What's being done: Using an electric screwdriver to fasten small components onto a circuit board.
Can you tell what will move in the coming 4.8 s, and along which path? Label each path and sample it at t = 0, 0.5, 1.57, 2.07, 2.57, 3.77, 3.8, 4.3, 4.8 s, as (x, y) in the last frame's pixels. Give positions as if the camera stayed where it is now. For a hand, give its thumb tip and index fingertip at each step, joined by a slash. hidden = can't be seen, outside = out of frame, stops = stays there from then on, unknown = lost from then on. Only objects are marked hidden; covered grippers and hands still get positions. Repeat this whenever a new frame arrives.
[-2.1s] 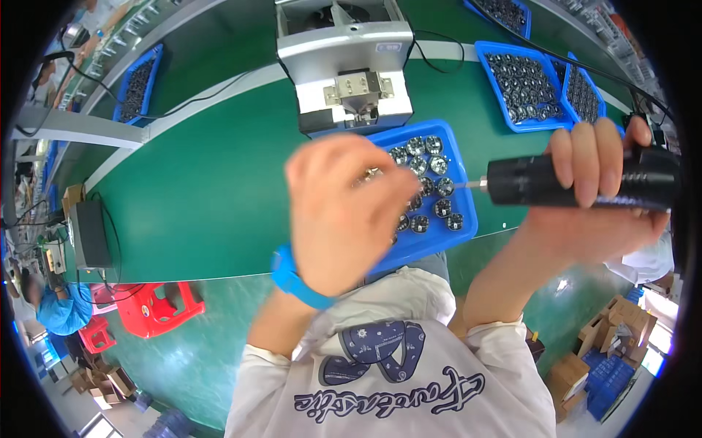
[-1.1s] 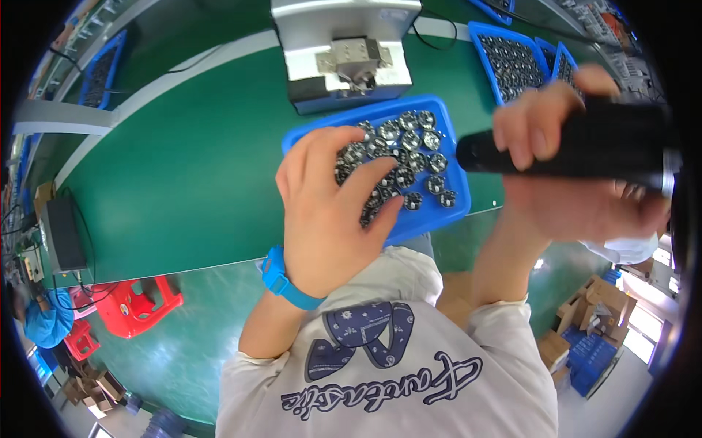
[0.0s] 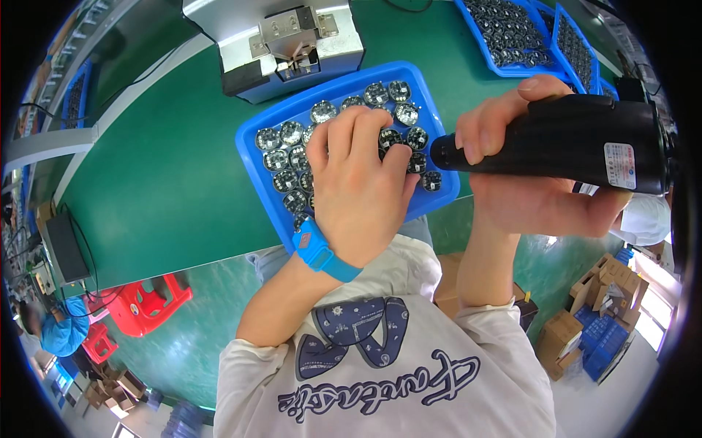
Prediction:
black electric screwdriver: (554, 142) (576, 148) hidden hidden outside (547, 165) (547, 165) (547, 166) (551, 169)
left hand: (403, 183)/(401, 160) (409, 181)/(404, 163) (368, 193)/(358, 164) (344, 196)/(331, 169) (348, 200)/(338, 173) (402, 181)/(402, 158) stops
right hand: (629, 198)/(540, 74) (640, 234)/(552, 92) unknown

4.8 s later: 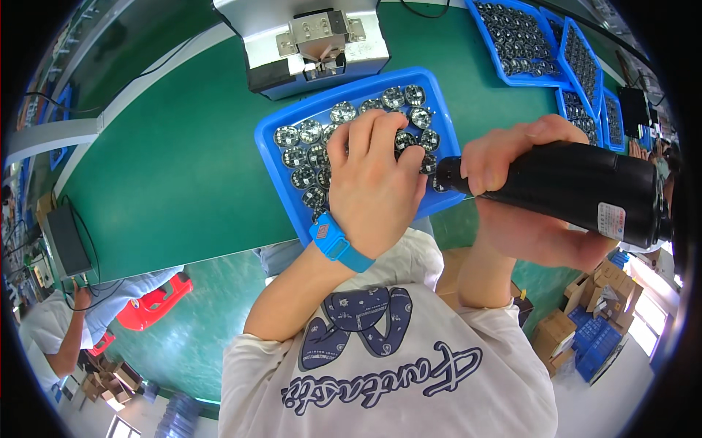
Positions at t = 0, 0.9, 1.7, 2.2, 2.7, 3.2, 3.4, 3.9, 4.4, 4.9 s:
black electric screwdriver: (557, 183) (539, 185) outside (623, 112) (575, 197) (570, 193) (569, 193) (566, 181) outside (603, 209)
left hand: (415, 179)/(417, 159) (416, 175)/(415, 160) (405, 211)/(398, 169) (411, 213)/(411, 172) (429, 196)/(436, 178) (430, 195)/(436, 178) (431, 196)/(437, 178) (435, 193)/(436, 177) (440, 182)/(437, 172) (426, 194)/(436, 175)
right hand: (616, 271)/(539, 115) (572, 280)/(487, 113) unknown

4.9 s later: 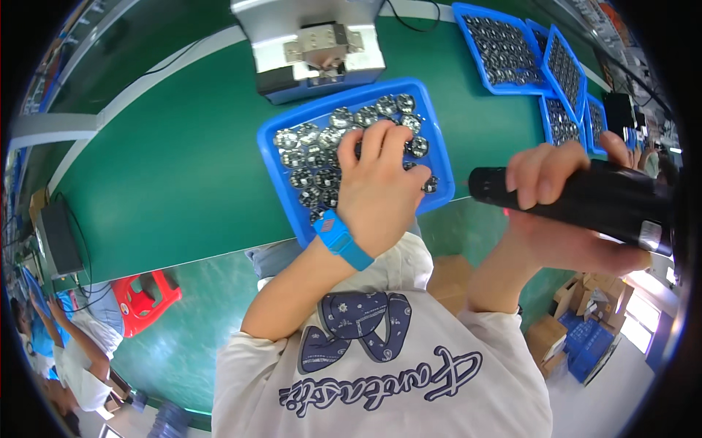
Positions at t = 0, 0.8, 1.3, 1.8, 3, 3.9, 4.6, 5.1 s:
black electric screwdriver: (579, 197) (534, 214) (575, 174) outside (551, 133) (541, 136) (532, 146) outside
left hand: (415, 197)/(425, 179) (413, 195)/(420, 181) (419, 193)/(424, 178) (422, 202)/(423, 168) (415, 166)/(413, 141) (412, 168)/(414, 144) (415, 163)/(410, 146) (420, 164)/(412, 151)
right hand: (638, 290)/(614, 122) (565, 301)/(512, 163) (653, 282)/(604, 124) unknown

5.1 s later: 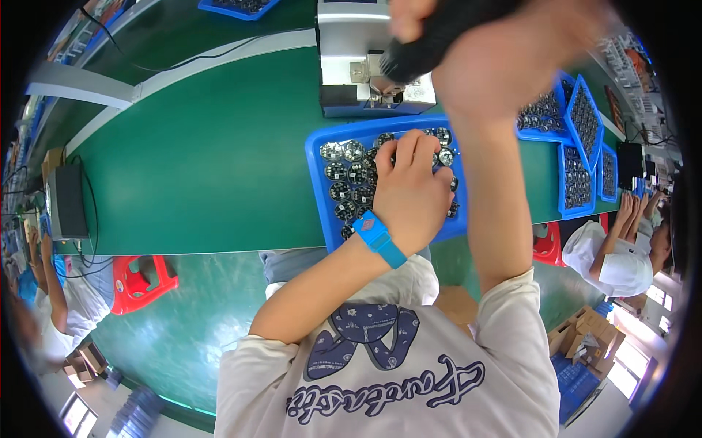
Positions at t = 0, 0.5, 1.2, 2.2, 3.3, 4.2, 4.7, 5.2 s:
black electric screwdriver: (450, 24) (583, 166) (520, 58) (530, 55) (556, 149) (515, 49) (488, 62) (570, 133)
left hand: (444, 194)/(438, 181) (442, 201)/(442, 177) (440, 194)/(435, 178) (445, 193)/(439, 176) (431, 196)/(434, 173) (438, 193)/(436, 176) (436, 193)/(437, 174) (445, 184)/(442, 165)

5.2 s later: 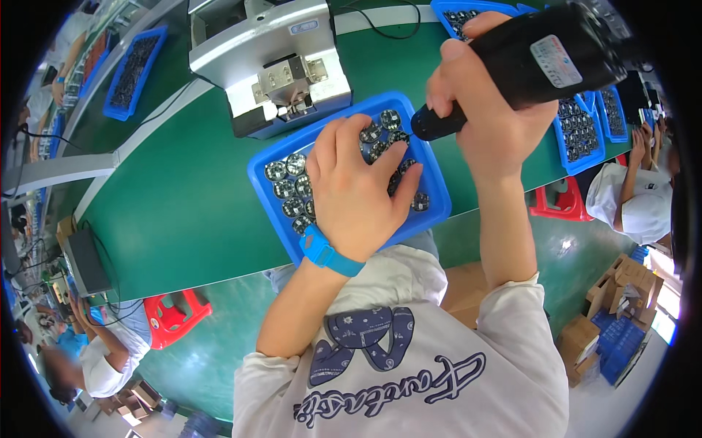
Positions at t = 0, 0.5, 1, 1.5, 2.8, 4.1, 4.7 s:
black electric screwdriver: (516, 68) (508, 69) (514, 69) (489, 75) (527, 62) (474, 66) (449, 5)
left hand: (408, 172)/(398, 152) (400, 167)/(392, 151) (400, 165)/(394, 150) (401, 166)/(395, 149) (394, 193)/(385, 170) (407, 183)/(400, 160) (411, 179)/(401, 155)
right hand: (468, 65)/(507, 44) (444, 40)/(469, 24) (435, 42)/(477, 16) (409, 78)/(426, 58) (423, 34)/(453, 3) (382, 84)/(396, 59) outside

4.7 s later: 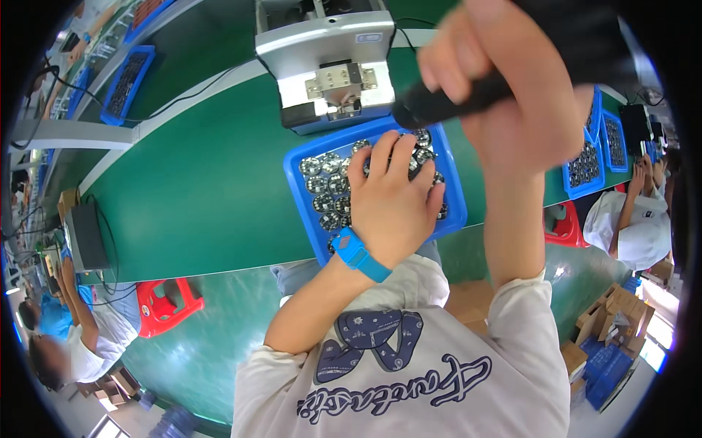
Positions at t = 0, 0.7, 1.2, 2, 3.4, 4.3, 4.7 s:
black electric screwdriver: (524, 60) (526, 84) (508, 90) (506, 98) (538, 132) (511, 142) (512, 70)
left hand: (436, 191)/(429, 167) (403, 220)/(403, 190) (414, 198)/(406, 176) (416, 196)/(407, 174) (407, 196)/(407, 175) (410, 191)/(407, 175) (414, 191)/(409, 178)
right hand: (469, 2)/outside (455, 47)/(457, 10) (446, 79)/(476, 63) (435, 91)/(450, 73) (485, 120)/(497, 83) (436, 137)/(455, 110) (441, 29)/outside

